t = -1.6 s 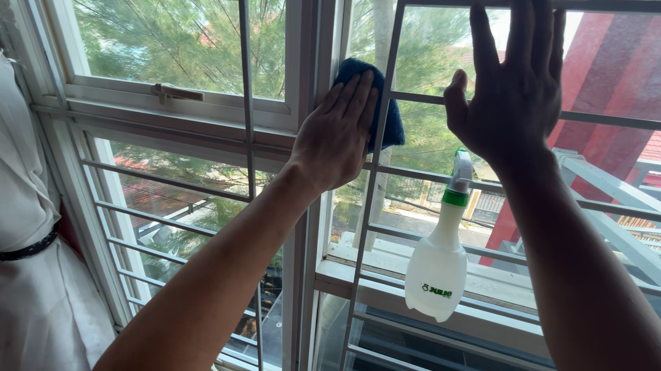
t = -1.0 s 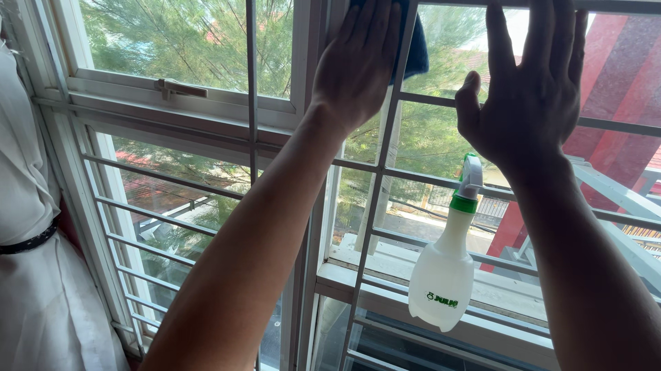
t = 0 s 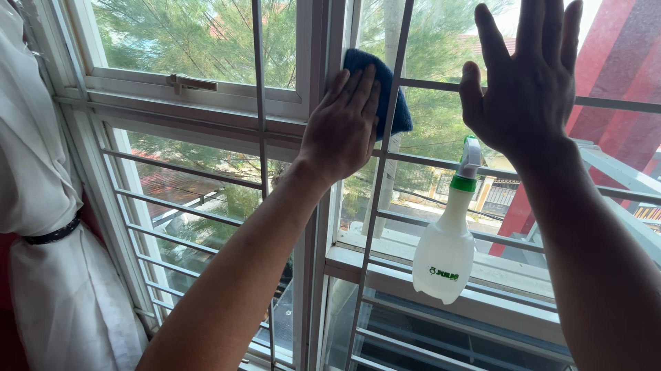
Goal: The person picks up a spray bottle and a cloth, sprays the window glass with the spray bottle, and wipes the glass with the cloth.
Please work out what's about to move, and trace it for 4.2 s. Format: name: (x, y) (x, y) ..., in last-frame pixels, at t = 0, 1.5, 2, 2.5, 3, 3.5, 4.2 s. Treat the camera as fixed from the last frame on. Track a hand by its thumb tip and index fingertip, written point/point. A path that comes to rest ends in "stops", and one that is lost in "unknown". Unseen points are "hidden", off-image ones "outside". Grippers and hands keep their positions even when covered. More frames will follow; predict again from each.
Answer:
dark blue cloth: (377, 93) (376, 53) (376, 82) (386, 29) (390, 20) (382, 78) (379, 70)
left hand: (377, 120)/(375, 82) (370, 83)/(379, 31) (374, 108)/(376, 64) (376, 56)/(386, 2) (383, 51)/outside (378, 113)/(388, 60) (382, 95)/(380, 45)
right hand: (470, 64)/(485, 12) (490, 118)/(516, 73) (493, 117)/(517, 74) (490, 116)/(520, 77) (499, 120)/(523, 77) (501, 123)/(522, 74) (502, 126)/(520, 83)

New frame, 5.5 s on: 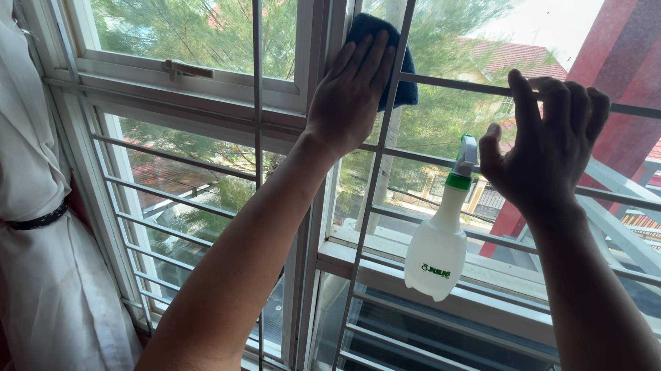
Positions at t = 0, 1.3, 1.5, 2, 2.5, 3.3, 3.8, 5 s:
dark blue cloth: (380, 61) (401, 23) (391, 32) (382, 71) (386, 66) (402, 3) (394, 51) (388, 70)
left hand: (368, 87)/(389, 44) (385, 40)/outside (378, 54)/(391, 11) (376, 104)/(385, 59) (377, 90)/(392, 48) (391, 26)/outside (387, 82)/(400, 32) (384, 94)/(389, 47)
right hand: (503, 129)/(519, 89) (502, 129)/(518, 93) (505, 129)/(520, 91) (502, 131)/(521, 83) (509, 132)/(532, 80) (514, 128)/(530, 80) (513, 129)/(532, 84) (517, 131)/(536, 84)

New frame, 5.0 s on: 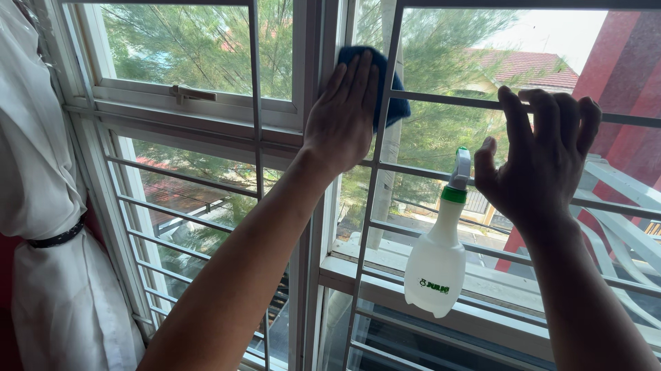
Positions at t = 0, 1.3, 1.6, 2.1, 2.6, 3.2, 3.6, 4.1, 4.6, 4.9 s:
dark blue cloth: (373, 88) (375, 94) (373, 109) (371, 77) (378, 36) (375, 79) (371, 103) (364, 101) (332, 103) (352, 110)
white spray bottle with green trim: (438, 257) (438, 257) (438, 257) (438, 257) (438, 257) (438, 257) (438, 257) (438, 257) (457, 242) (473, 221)
left hand: (371, 110)/(373, 67) (370, 123)/(375, 77) (365, 129)/(375, 103) (364, 87)/(371, 61) (370, 53)/(376, 20) (375, 107)/(380, 64) (361, 120)/(375, 97) (359, 122)/(359, 101) (327, 122)/(322, 105) (349, 130)/(346, 112)
right hand: (494, 142)/(507, 99) (494, 143)/(508, 106) (497, 145)/(510, 102) (492, 143)/(506, 106) (484, 145)/(499, 104) (490, 148)/(506, 106) (494, 151)/(505, 107) (443, 208)/(473, 181) (463, 167)/(465, 183) (494, 132)/(488, 117)

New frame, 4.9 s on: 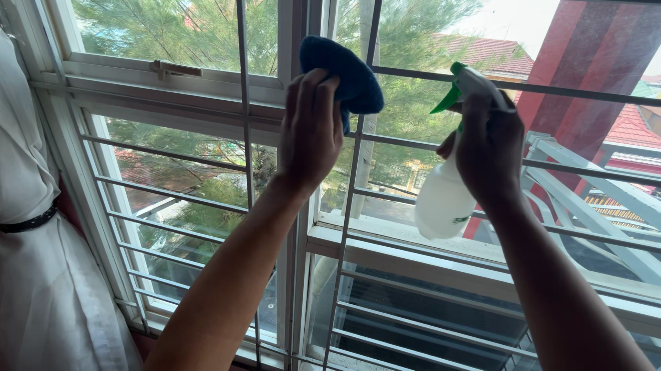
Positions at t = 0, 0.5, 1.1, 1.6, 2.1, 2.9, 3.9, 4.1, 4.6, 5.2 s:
dark blue cloth: (342, 78) (349, 89) (356, 91) (388, 105) (398, 83) (423, 63) (434, 32) (407, 34) (376, 38) (438, 25)
white spray bottle with green trim: (450, 179) (469, 186) (479, 181) (471, 201) (472, 207) (467, 222) (460, 220) stops
left hand: (339, 98)/(336, 80) (345, 111)/(345, 91) (355, 113)/(356, 94) (394, 131)/(402, 110) (406, 100)/(415, 78) (453, 100)/(444, 43) (468, 55)/(458, 7) (443, 43)/outside (411, 34)/outside (478, 47)/outside
right hand: (470, 97)/(464, 84) (481, 74)/(464, 70) (494, 77)/(473, 79) (490, 120)/(488, 134) (488, 116)/(483, 137) (483, 123)/(483, 141) (502, 84)/(506, 95) (496, 81)/(505, 97) (499, 79)/(503, 92) (510, 83)/(504, 64)

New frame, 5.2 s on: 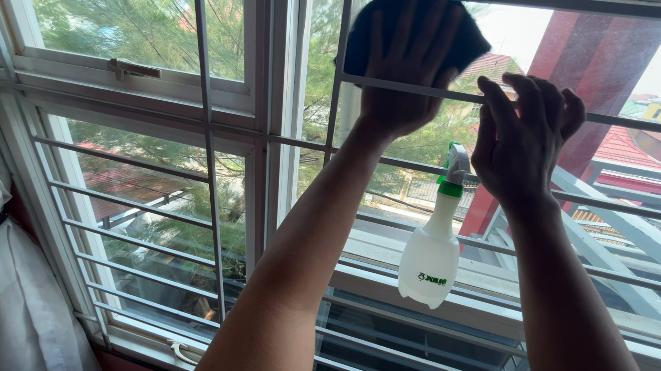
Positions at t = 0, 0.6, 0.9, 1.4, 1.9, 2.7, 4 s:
dark blue cloth: (413, 41) (418, 40) (365, 36) (349, 44) (367, 53) (399, 40) (399, 54)
left hand: (454, 66)/(453, 12) (453, 65)/(454, 8) (406, 40)/outside (387, 44)/(353, 3) (410, 73)/(392, 20) (440, 78)/(438, 26) (442, 88)/(443, 36)
right hand: (486, 106)/(480, 87) (497, 115)/(501, 107) (489, 119)/(498, 101) (489, 119)/(498, 100) (497, 117)/(501, 95) (490, 117)/(503, 100) (499, 119)/(505, 105)

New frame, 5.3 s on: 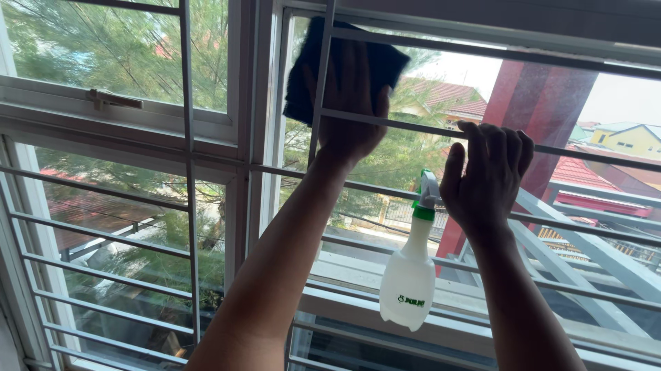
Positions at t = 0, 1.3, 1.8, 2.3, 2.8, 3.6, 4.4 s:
dark blue cloth: (344, 74) (331, 87) (337, 73) (388, 83) (391, 87) (338, 97) (382, 79)
left hand: (384, 90)/(356, 43) (367, 86)/(332, 50) (381, 78)/(349, 36) (432, 98)/(411, 52) (426, 127)/(421, 79) (377, 107)/(350, 66) (418, 102)/(416, 58)
right hand: (454, 146)/(463, 129) (465, 152)/(469, 139) (463, 149)/(469, 140) (462, 153)/(468, 140) (465, 153)/(469, 144) (461, 151)/(467, 141) (459, 153)/(465, 138)

